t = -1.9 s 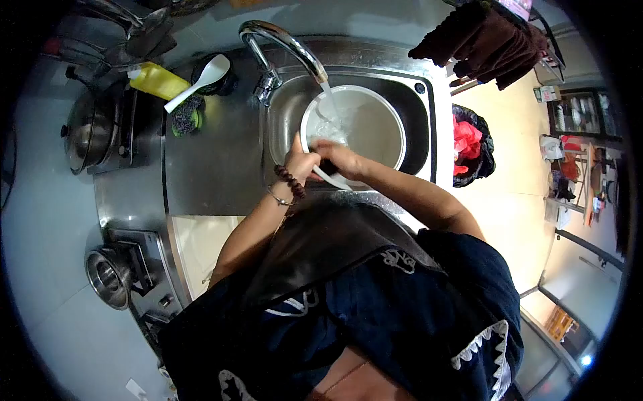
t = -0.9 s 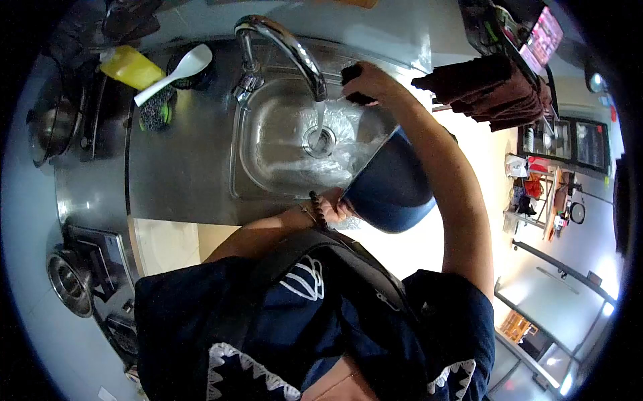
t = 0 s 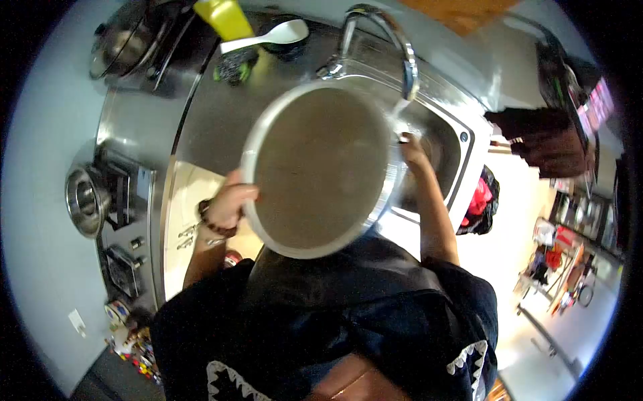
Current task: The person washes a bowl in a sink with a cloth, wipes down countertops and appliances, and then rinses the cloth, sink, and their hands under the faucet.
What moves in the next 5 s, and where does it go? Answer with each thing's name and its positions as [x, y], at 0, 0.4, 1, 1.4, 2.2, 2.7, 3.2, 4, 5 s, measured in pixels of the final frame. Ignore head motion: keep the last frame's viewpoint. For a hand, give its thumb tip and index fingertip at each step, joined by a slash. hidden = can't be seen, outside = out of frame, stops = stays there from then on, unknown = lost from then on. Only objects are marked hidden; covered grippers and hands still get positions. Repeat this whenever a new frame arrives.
blue bowl with white interior: [321, 168] [224, 136] [246, 138] [246, 138] [246, 138] [246, 138] [246, 138] [219, 149] [352, 164]
dark brown cloth: [404, 139] [370, 129] [395, 140] [404, 150] [414, 157] [423, 139] [387, 151] [410, 177] [301, 150]
left hand: [259, 190]/[269, 175] [199, 179]/[193, 157] [320, 77]/[328, 86] [388, 120]/[398, 136] [428, 137]/[427, 137] [435, 149]/[429, 147] [390, 139]/[379, 144] [235, 168]/[243, 154] [296, 180]/[282, 149]
right hand: [394, 141]/[397, 138] [379, 127]/[385, 126] [397, 148]/[401, 140] [410, 160]/[418, 148] [445, 145]/[449, 143] [390, 153]/[390, 144] [376, 165]/[378, 155] [432, 159]/[418, 158] [325, 180]/[311, 166]

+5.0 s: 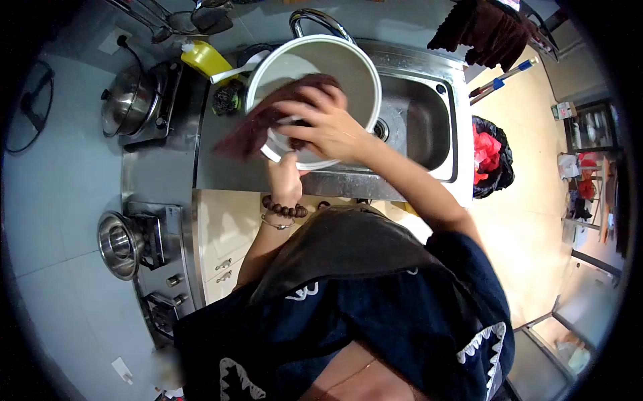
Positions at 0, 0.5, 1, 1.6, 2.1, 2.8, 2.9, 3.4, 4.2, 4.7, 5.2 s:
blue bowl with white interior: [313, 100] [289, 105] [275, 108] [297, 128] [250, 137] [287, 136] [290, 137] [314, 146] [422, 231] [473, 239] [578, 242]
dark brown cloth: [281, 115] [275, 113] [301, 54] [317, 74] [330, 151] [545, 65] [540, 57] [539, 80] [544, 77] [614, 192] [555, 302]
left hand: [294, 155]/[276, 136] [278, 159]/[251, 139] [268, 165]/[248, 141] [291, 177]/[291, 164] [246, 192]/[246, 182] [261, 195]/[249, 172] [263, 197]/[250, 173] [279, 212]/[263, 189] [343, 252]/[342, 225] [398, 256]/[399, 237] [556, 236]/[555, 227]
right hand: [310, 136]/[292, 123] [275, 130]/[284, 108] [317, 75]/[303, 60] [315, 71]/[330, 72] [348, 162]/[341, 132] [551, 45]/[559, 48] [536, 34]/[544, 45] [529, 30]/[534, 46] [550, 73]/[557, 74] unknown

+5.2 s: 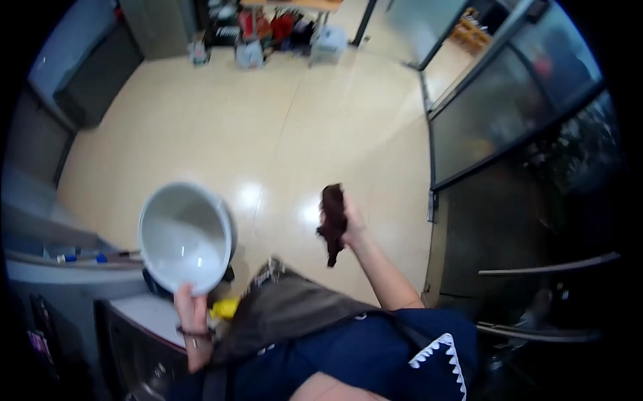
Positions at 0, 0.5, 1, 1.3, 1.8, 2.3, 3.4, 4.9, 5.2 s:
blue bowl with white interior: [187, 239] [262, 95] [347, 41] [337, 22] outside outside hidden hidden hidden
dark brown cloth: [333, 221] [371, 142] [377, 32] [358, 17] [338, 2] [330, 5] [335, 6] [304, 5] [288, 0]
left hand: [192, 287]/[188, 272] [258, 112]/[260, 112] [336, 37]/[339, 40] [331, 17]/[332, 20] outside outside outside outside outside
right hand: [343, 192]/[326, 201] [369, 135]/[372, 133] [376, 36]/[369, 37] [346, 27]/[339, 33] outside/[340, 0] [328, 5]/[333, 3] [337, 5]/[340, 5] [304, 6]/[307, 4] [284, 2]/[288, 1]

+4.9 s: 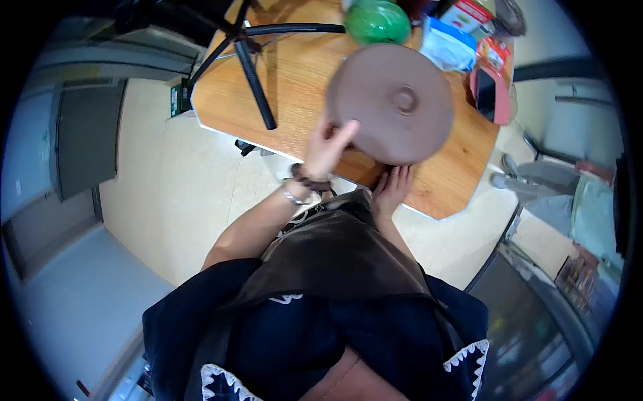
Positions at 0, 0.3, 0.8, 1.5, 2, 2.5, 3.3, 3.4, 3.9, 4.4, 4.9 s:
dark brown cloth: [387, 176] [339, 125] [304, 51] [315, 81] outside [262, 56] [236, 76] [237, 110] [239, 87] [397, 217] [249, 172]
brown clay pot with lid: [390, 104] [420, 101] stops
black tripod stand: [229, 28] [229, 28] [229, 28] [188, 50] [122, 144] [123, 149] [121, 150] [123, 147] [116, 145] [110, 148] [112, 134]
left hand: [354, 124]/[344, 110] [375, 128]/[355, 98] [219, 121]/[197, 105] [183, 33]/[167, 38] [113, 136]/[110, 132] [107, 144]/[107, 141] [108, 149]/[111, 148] [109, 147]/[111, 144] [106, 143]/[107, 134] [113, 142]/[115, 133] [127, 127]/[131, 125]
right hand: [386, 173]/[399, 163] [322, 140]/[339, 127] [298, 65]/[303, 47] [308, 89]/[319, 76] [327, 0]/outside [265, 56]/[260, 49] [232, 79]/[226, 77] [244, 113]/[234, 110] [237, 89]/[240, 87] [402, 217]/[411, 212] [247, 181]/[249, 170]

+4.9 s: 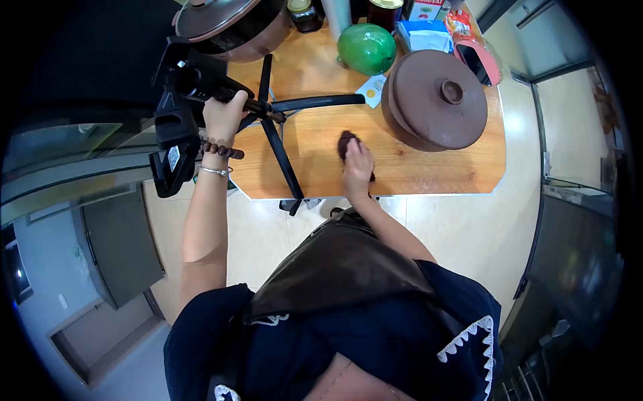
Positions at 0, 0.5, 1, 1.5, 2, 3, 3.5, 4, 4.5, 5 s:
dark brown cloth: [351, 148] [339, 162] [244, 258] [183, 326] [154, 268] [83, 222] [87, 173] [93, 242] [90, 227] [88, 228]
black tripod stand: [226, 95] [227, 114] [211, 130] [211, 130] hidden hidden hidden hidden hidden hidden
left hand: [243, 91]/[242, 97] [238, 134]/[224, 123] [227, 264]/[233, 244] [185, 338]/[182, 321] [140, 300]/[140, 292] [90, 270]/[91, 269] [91, 258]/[92, 258] [78, 240]/[77, 238] [94, 254]/[94, 256] [98, 257]/[95, 257]
right hand: [349, 159]/[350, 146] [337, 145]/[318, 150] [236, 248]/[228, 241] [191, 333]/[177, 320] [148, 266]/[151, 266] [78, 220]/[79, 218] [83, 173]/[83, 169] [93, 246]/[93, 246] [89, 224]/[87, 224] [88, 227]/[86, 229]

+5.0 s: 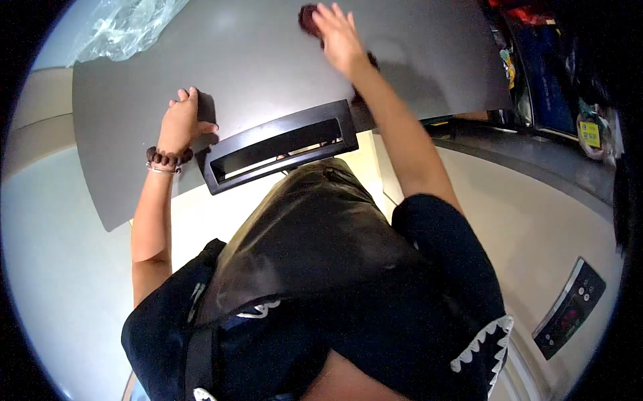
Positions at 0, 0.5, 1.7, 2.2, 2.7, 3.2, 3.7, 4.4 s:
dark brown cloth: [323, 30] [469, 74] [437, 9] outside outside outside outside [65, 147]
clear plastic bag with green print: [126, 28] [126, 28] [126, 28] [126, 28] [126, 28] [135, 35] [90, 250] [108, 254]
left hand: [207, 131]/[191, 89] [211, 130]/[191, 89] [213, 139]/[192, 84] [214, 136]/[194, 81] [211, 127]/[191, 79] [141, 53]/[132, 29] [91, 263]/[93, 260] [125, 267]/[123, 271]
right hand: [326, 31]/[313, 14] [465, 67]/[470, 63] [434, 11]/[439, 4] outside outside outside outside [68, 148]/[69, 150]

